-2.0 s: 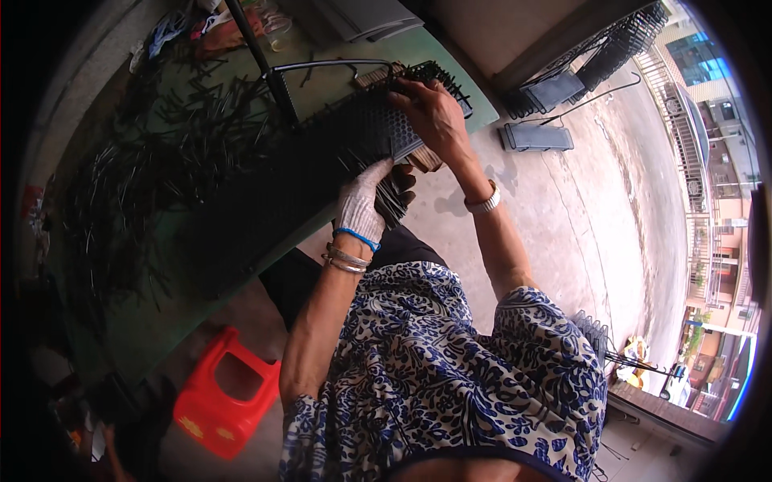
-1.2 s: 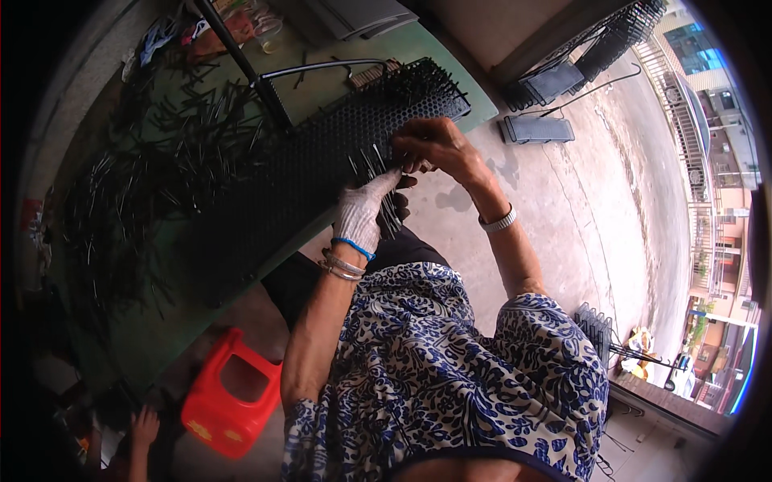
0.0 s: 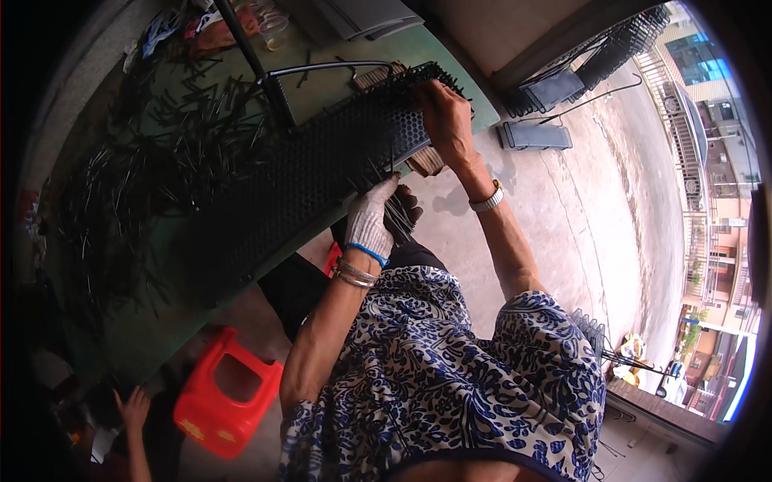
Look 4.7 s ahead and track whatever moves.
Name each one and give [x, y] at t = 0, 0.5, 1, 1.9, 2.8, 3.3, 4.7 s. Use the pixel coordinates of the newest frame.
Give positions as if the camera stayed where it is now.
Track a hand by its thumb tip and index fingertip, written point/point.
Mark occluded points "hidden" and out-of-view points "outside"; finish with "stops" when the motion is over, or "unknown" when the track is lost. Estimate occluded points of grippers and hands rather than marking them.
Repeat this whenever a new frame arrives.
right hand: [421, 93]/[421, 90] [405, 95]/[405, 90] [405, 94]/[408, 88] [398, 89]/[397, 77] [396, 90]/[399, 81] [403, 93]/[401, 82] [413, 88]/[418, 83]

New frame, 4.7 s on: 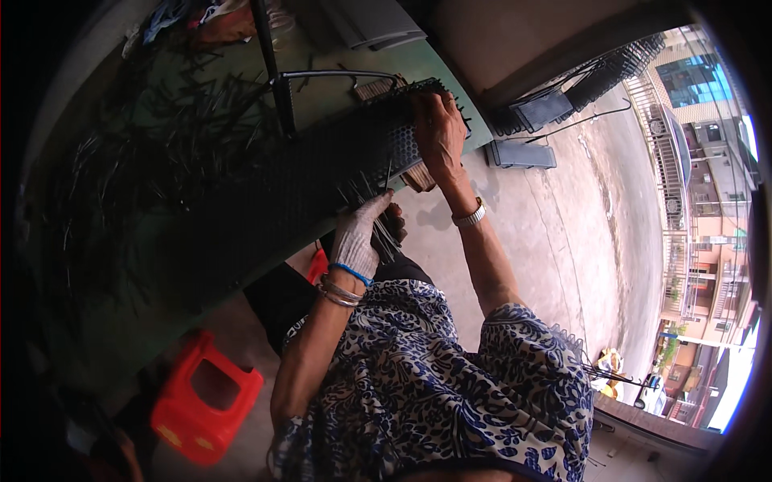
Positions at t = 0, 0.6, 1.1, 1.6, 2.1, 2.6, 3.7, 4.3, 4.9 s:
left hand: [387, 193]/[390, 201] [378, 190]/[384, 192] [382, 198]/[386, 198] [377, 200]/[382, 199] [382, 199]/[388, 202] [381, 196]/[385, 200] [384, 198]/[386, 201] [372, 196]/[381, 195] [384, 195]/[390, 200]
right hand: [417, 103]/[422, 99] [422, 103]/[430, 106] [396, 112]/[403, 110] [400, 105]/[413, 106] [406, 107]/[417, 107] [429, 98]/[437, 96] [405, 144]/[405, 137] [437, 111]/[442, 109] [419, 117]/[423, 112]

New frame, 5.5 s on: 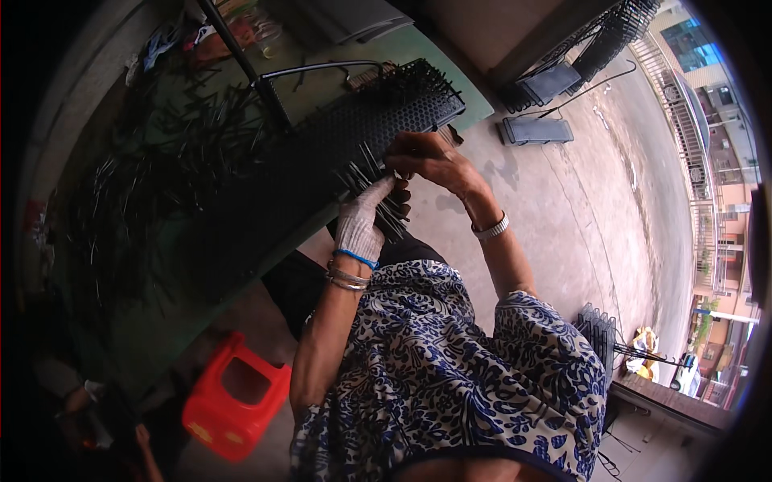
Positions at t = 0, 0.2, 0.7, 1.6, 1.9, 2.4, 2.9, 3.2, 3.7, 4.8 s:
left hand: [389, 176]/[392, 175] [388, 174]/[393, 173] [383, 172]/[386, 171] [384, 168]/[390, 174] [380, 169]/[386, 172] [377, 167]/[383, 177] [374, 164]/[386, 167] [383, 170]/[390, 170] [375, 170]/[384, 171] [376, 163]/[383, 173]
right hand: [391, 163]/[388, 159] [392, 160]/[388, 156] [431, 90]/[431, 86] [409, 118]/[406, 109] [401, 131]/[400, 128] [379, 84]/[383, 77] [367, 138]/[365, 129] [376, 143]/[376, 136] [383, 126]/[382, 130] [397, 134]/[398, 130]

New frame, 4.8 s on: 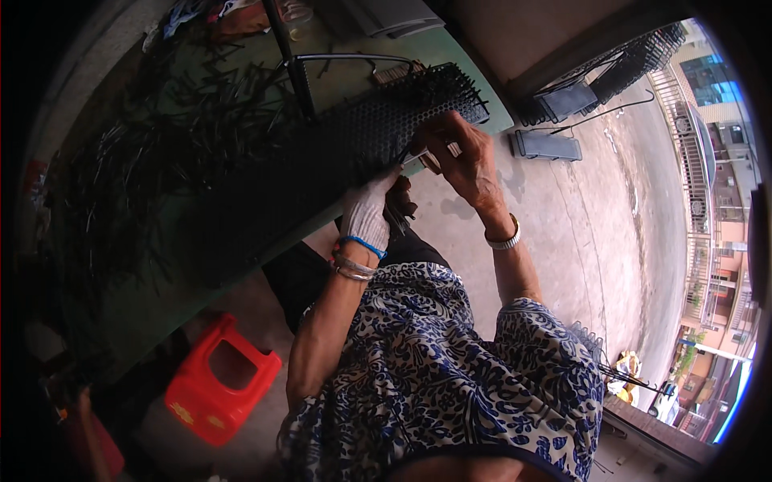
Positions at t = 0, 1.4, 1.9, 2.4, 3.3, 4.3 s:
right hand: [425, 138]/[426, 134] [426, 87]/[430, 84] [406, 89]/[404, 78] [415, 90]/[412, 81] [400, 146]/[396, 139] [412, 141]/[407, 140]

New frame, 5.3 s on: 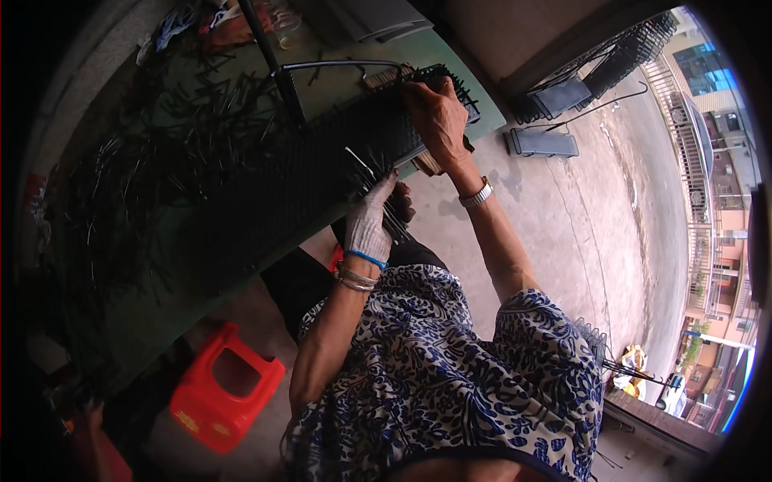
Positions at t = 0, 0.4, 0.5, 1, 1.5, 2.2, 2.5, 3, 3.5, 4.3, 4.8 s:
left hand: [388, 173]/[397, 180] [387, 173]/[396, 181] [391, 174]/[397, 178] [393, 177]/[397, 177] [385, 179]/[392, 178] [388, 172]/[394, 179] [388, 175]/[394, 178] [373, 175]/[380, 172] [383, 182]/[387, 180] stops
right hand: [409, 97]/[406, 87] [401, 136]/[401, 131] [397, 154]/[396, 153] [414, 141]/[409, 143] [436, 100]/[443, 98] [420, 112]/[416, 97] [391, 160]/[390, 156] [414, 112]/[414, 110] [398, 84]/[403, 80] stops

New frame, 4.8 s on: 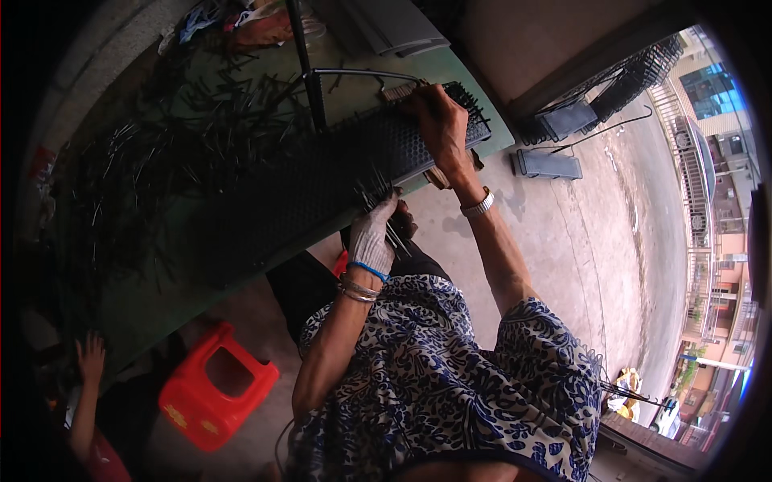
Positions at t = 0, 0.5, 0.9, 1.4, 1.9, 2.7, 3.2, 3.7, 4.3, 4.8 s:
right hand: [418, 98]/[420, 93] [406, 106]/[406, 98] [402, 105]/[403, 97] [397, 157]/[393, 149] [405, 157]/[404, 160] [429, 131]/[429, 130] [432, 106]/[433, 103] [419, 108]/[420, 102] [414, 110]/[406, 97] [402, 151]/[406, 147]

